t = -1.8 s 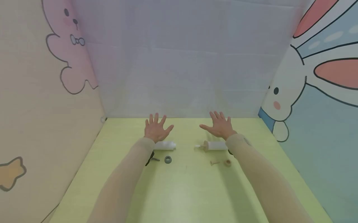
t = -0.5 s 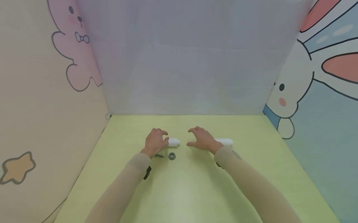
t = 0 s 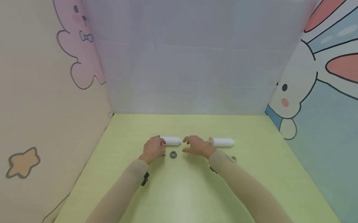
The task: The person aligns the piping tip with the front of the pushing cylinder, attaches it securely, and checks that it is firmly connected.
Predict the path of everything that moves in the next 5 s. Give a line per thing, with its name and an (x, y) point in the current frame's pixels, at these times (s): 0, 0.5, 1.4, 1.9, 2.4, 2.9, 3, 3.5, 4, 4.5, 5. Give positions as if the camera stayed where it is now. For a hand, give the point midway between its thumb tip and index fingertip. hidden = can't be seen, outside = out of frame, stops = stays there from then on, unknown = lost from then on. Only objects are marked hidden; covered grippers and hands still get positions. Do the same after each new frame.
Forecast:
gray piping tip: (164, 155) (164, 155) (161, 154) (162, 153) (168, 150) (174, 150) (175, 151) (179, 150) (182, 150) (185, 150) (187, 150)
gray coupler ring: (173, 154) (173, 154) (173, 154) (175, 153) (179, 152) (181, 151) (181, 151) (182, 151) (183, 151) stops
left hand: (164, 145) (158, 151) (157, 155) (158, 153) (164, 150) (170, 150) (171, 151) (176, 150) (178, 150) stops
right hand: (182, 146) (176, 151) (170, 155) (173, 154) (178, 153) (180, 152) (179, 152) (180, 152) (181, 152) stops

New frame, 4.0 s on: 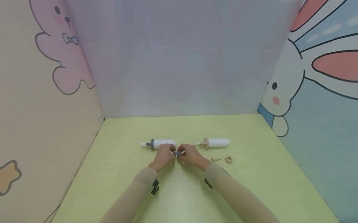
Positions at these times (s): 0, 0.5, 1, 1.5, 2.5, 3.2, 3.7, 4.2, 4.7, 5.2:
gray piping tip: (177, 153) (181, 153) (182, 153) (183, 152) (184, 153) (186, 152) (187, 152) (188, 152) stops
left hand: (174, 153) (177, 153) (176, 153) (178, 152) (179, 152) (176, 146) (165, 141) (164, 143) stops

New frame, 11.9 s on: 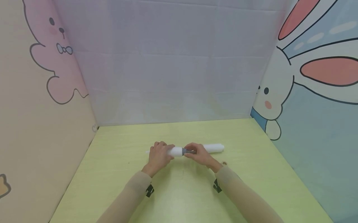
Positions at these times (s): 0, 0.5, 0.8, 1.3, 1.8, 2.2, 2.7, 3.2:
white piping cylinder with gray plunger: (171, 152) (171, 151) (171, 152) (166, 152) (158, 154) (156, 156) stops
gray piping tip: (191, 151) (191, 152) (190, 151) (186, 151) (177, 153) (175, 154) stops
gray coupler ring: (184, 151) (184, 151) (184, 151) (179, 151) (171, 153) (169, 155) stops
right hand: (183, 152) (183, 152) (183, 152) (178, 152) (171, 152) stops

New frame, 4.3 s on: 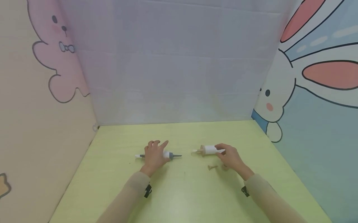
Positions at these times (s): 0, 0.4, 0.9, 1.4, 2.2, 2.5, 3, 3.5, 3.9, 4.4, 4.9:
beige piping tip: (213, 167) (213, 167) (213, 167) (214, 166) (214, 162) (215, 162) (218, 164) (221, 164) stops
beige coupler ring: (225, 167) (225, 167) (226, 165) (226, 165) (222, 161) (220, 162) stops
left hand: (168, 150) (195, 156) (209, 164) (210, 168) (210, 162) (212, 163) (215, 164) (214, 165) (216, 166) (216, 164) (218, 164)
right hand: (215, 151) (222, 162) (223, 165) (223, 166) (221, 161) (219, 162) stops

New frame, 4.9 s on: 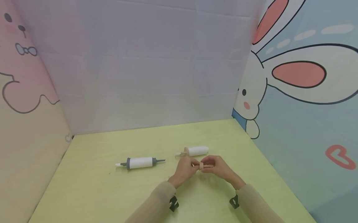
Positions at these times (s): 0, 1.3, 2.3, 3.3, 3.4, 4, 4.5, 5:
white piping cylinder with beige plunger: (197, 151) (196, 151) (196, 154) (195, 159) stops
beige piping tip: (206, 166) (212, 166) (214, 164) (216, 160) (215, 160) (215, 161) (215, 162) hidden
beige coupler ring: (201, 166) (207, 166) (209, 164) stops
left hand: (201, 166) (193, 152) (192, 153) (190, 159) stops
right hand: (200, 166) (205, 166) (208, 164) stops

